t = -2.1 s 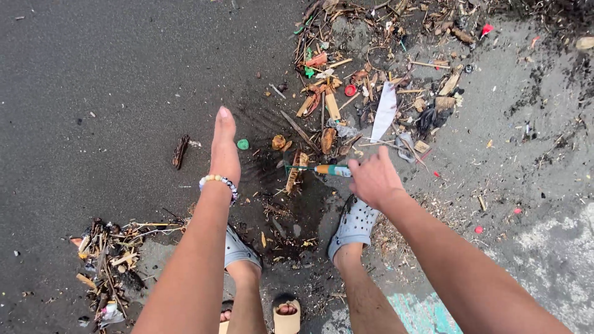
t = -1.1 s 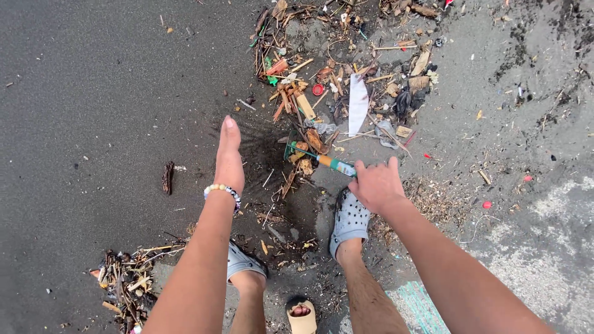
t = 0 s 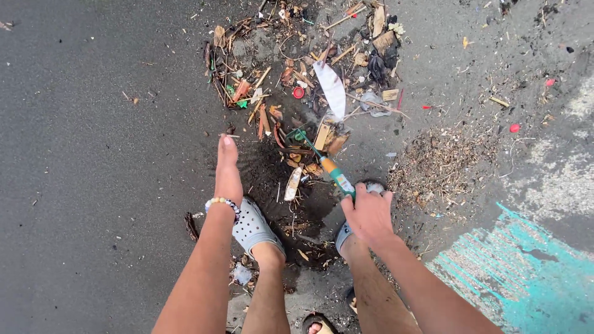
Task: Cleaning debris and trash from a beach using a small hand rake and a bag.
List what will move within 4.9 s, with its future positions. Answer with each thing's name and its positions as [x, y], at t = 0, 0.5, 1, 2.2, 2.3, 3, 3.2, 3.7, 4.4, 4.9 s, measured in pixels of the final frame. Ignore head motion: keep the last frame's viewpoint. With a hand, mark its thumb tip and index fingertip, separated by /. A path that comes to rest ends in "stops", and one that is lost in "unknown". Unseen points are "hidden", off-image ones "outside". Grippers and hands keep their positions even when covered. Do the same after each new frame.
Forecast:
small hand rake with green and orange handle: [328, 165] [285, 142] [294, 164] [315, 221] [318, 215] [378, 98] [365, 117] [337, 182] [333, 116] [344, 133]
bunch of sticks and trash with white-edged flat scrap: [331, 90] [331, 90] [331, 90] [331, 90] [331, 90] [331, 90] [331, 101] [305, 157] [292, 140] [293, 165]
left hand: [222, 138]/[219, 133] [231, 128]/[227, 123] [195, 124]/[191, 120] [253, 141]/[242, 135] [254, 143]/[242, 137] [248, 149]/[237, 143] [248, 150]/[237, 145] [255, 155]/[244, 150] [299, 159]/[286, 134] [299, 169]/[288, 155]
right hand: [346, 199]/[356, 198] [304, 174]/[313, 168] [308, 200]/[319, 197] [334, 227]/[335, 217] [338, 214]/[339, 206] [374, 130]/[386, 128] [347, 152]/[356, 155] [330, 222]/[340, 225] [352, 126]/[362, 111] [311, 168]/[317, 149]

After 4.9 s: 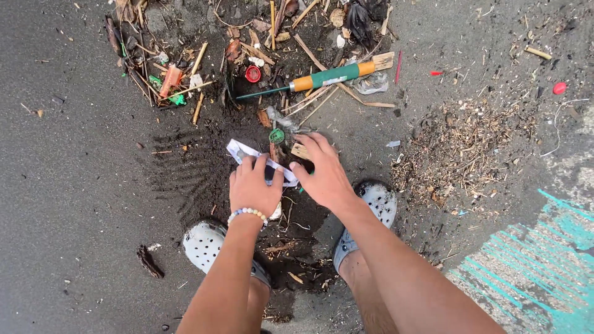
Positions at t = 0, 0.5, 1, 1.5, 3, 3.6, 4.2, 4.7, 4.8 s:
bunch of sticks and trash with white-edged flat scrap: [266, 164] [271, 164] [284, 182] [267, 204] [272, 184] [337, 296] hidden hidden hidden
left hand: [280, 168]/[263, 150] [278, 171]/[253, 171] [283, 180]/[265, 177] [248, 187]/[269, 187] [295, 220]/[300, 194] unknown
right hand: [295, 165]/[301, 136] [288, 164]/[312, 139] [292, 176]/[319, 162] [276, 195]/[277, 185] [325, 214]/[347, 173] unknown

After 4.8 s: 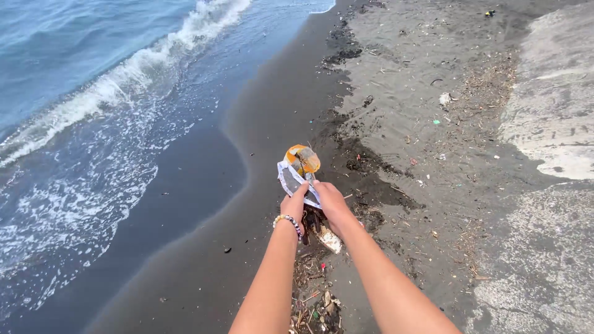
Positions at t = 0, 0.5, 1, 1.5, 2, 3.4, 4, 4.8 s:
bunch of sticks and trash with white-edged flat scrap: [302, 190] [322, 142] [320, 110] [307, 125] [294, 151] [279, 146] hidden hidden
left hand: [305, 180]/[306, 185] [325, 128]/[324, 134] [321, 102]/[320, 109] [308, 118]/[307, 123] [293, 144]/[294, 151] [280, 143]/[279, 149] [280, 150]/[282, 156] [282, 166]/[280, 174]
right hand: [317, 180]/[312, 184] [336, 125]/[330, 132] [331, 98]/[324, 106] [317, 115]/[314, 121] [300, 141]/[302, 147] [285, 140]/[284, 145] [298, 136]/[297, 143] [300, 147]/[303, 150]

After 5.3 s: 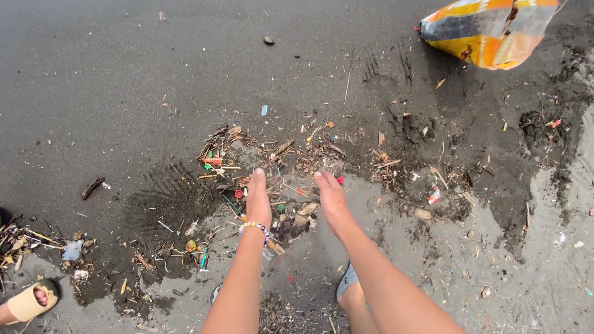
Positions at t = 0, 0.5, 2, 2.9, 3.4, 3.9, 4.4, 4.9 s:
small hand rake with green and orange handle: [240, 216] [255, 189] [284, 211] [295, 180] [292, 165] [299, 176] [250, 170] [301, 207]
left hand: [259, 168]/[257, 167] [237, 174]/[236, 177] [224, 154]/[225, 162] [257, 146]/[253, 148] [263, 143]/[256, 144] [265, 145]/[258, 145] [270, 138]/[263, 137] unknown
right hand: [320, 172]/[321, 169] [262, 206]/[269, 200] [279, 227]/[284, 238] [300, 198]/[303, 200] [292, 183]/[294, 191] [300, 196]/[300, 203] [253, 190]/[258, 193] [302, 224]/[305, 228]

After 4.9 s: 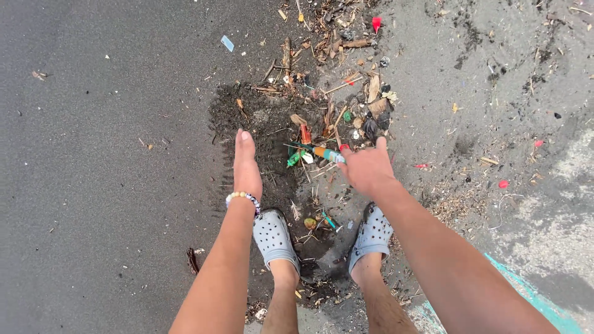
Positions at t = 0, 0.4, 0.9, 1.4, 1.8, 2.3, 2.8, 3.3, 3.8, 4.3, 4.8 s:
small hand rake with green and orange handle: [320, 152] [318, 139] [317, 122] [294, 79] [324, 101] [347, 121] [330, 139] [277, 174] [262, 190] stops
bunch of wood chunks, twigs and dark plastic scraps: [371, 119] [371, 119] [371, 119] [371, 119] [371, 119] [366, 100] [359, 114] [348, 129] [344, 135] [343, 146] [344, 150]
right hand: [339, 165]/[347, 162] [348, 159]/[353, 159] [340, 145]/[346, 145] [313, 111]/[323, 109] [345, 125]/[350, 123] [378, 149]/[383, 148] [343, 161]/[347, 172] [311, 203]/[321, 201] [347, 134]/[363, 118] [345, 148]/[354, 131] [343, 152]/[363, 149]

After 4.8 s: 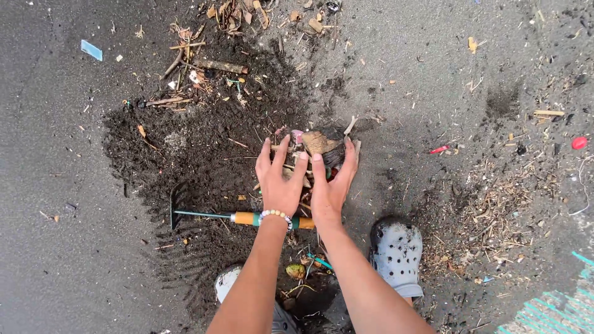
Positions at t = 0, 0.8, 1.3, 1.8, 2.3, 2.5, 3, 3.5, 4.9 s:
bunch of wood chunks, twigs and dark plastic scraps: [311, 156] [293, 173] outside hidden hidden hidden hidden hidden outside
left hand: [305, 156]/[286, 136] [279, 170]/[279, 162] [245, 284]/[280, 231] unknown
right hand: [316, 155]/[350, 141] [291, 167]/[315, 142] outside/[344, 223] unknown

